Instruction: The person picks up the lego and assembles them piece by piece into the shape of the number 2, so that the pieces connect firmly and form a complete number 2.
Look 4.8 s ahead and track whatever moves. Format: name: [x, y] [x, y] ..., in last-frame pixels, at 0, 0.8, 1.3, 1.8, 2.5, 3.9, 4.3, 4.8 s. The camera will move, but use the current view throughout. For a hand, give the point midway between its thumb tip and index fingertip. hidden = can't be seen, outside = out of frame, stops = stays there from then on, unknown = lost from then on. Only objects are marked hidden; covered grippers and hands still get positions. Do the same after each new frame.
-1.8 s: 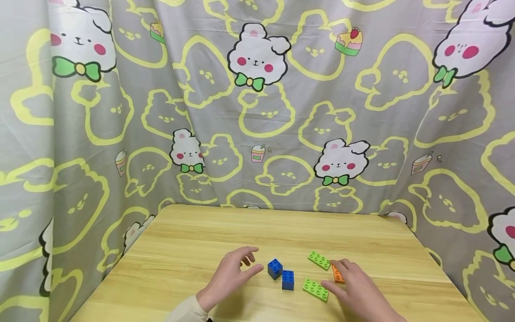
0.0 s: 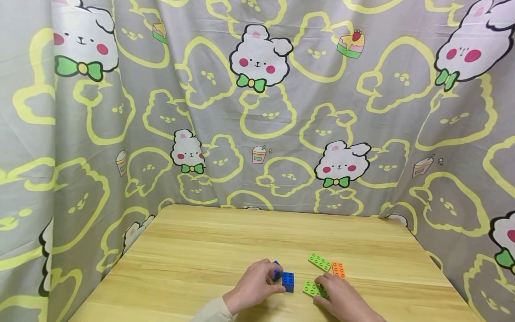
green flat lego plate: [314, 290] [310, 294] [307, 297] [307, 299] [307, 300] [302, 305] stops
blue square lego brick: [288, 282] [288, 282] [287, 284] [284, 289] [282, 292] [287, 294] [289, 297] [290, 298]
left hand: [286, 286] [289, 286] [288, 286] [285, 291] [284, 295] [288, 297] [290, 301] [292, 302]
right hand: [315, 296] [312, 301] [309, 306] [308, 306] [310, 307] [303, 311] stops

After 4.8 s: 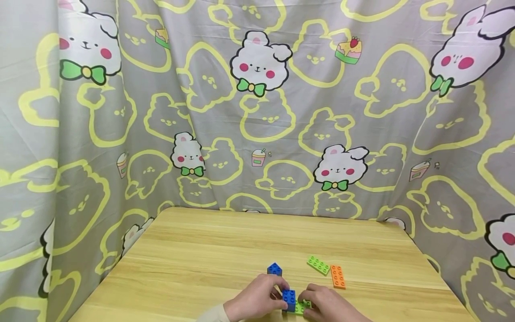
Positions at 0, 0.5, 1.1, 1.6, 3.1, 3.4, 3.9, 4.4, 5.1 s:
green flat lego plate: [301, 308] [300, 310] [300, 314] stops
right hand: [300, 313] [297, 303] [296, 306] [294, 307] [294, 313] [292, 310] stops

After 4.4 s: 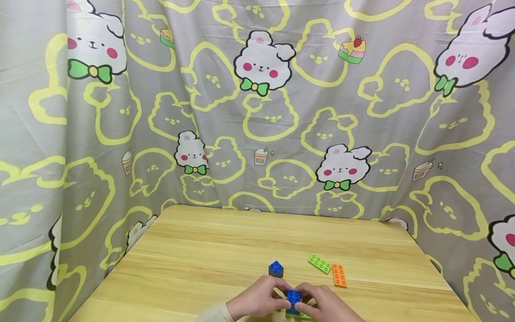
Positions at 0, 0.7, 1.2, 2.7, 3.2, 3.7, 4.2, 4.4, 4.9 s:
right hand: [294, 305] [295, 304] [295, 306] [295, 307] [294, 307] [310, 286] [331, 274] [333, 276] [336, 281]

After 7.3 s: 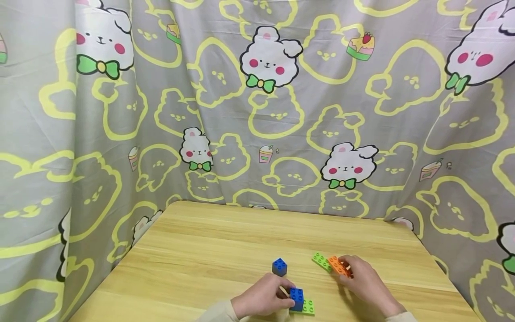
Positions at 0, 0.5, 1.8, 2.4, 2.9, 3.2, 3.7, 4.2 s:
orange flat lego plate: [339, 267] [332, 264] [314, 275] [305, 283] [302, 288] [300, 291] stops
left hand: [298, 302] [297, 301] [294, 282] [297, 290] [299, 298] stops
right hand: [340, 271] [334, 270] [316, 280] [306, 292] [301, 295] [301, 298] stops

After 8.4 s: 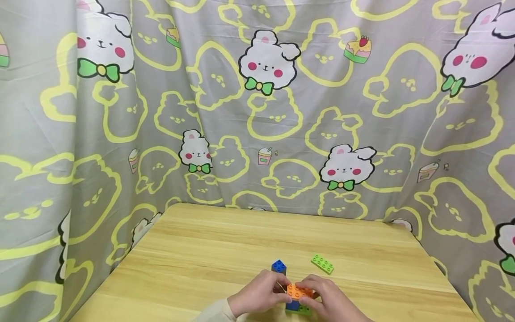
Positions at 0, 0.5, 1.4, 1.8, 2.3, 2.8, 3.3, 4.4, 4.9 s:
right hand: [296, 297] [296, 296] [297, 298] [297, 299] [296, 298] [299, 284] [292, 265] [280, 268] [279, 269]

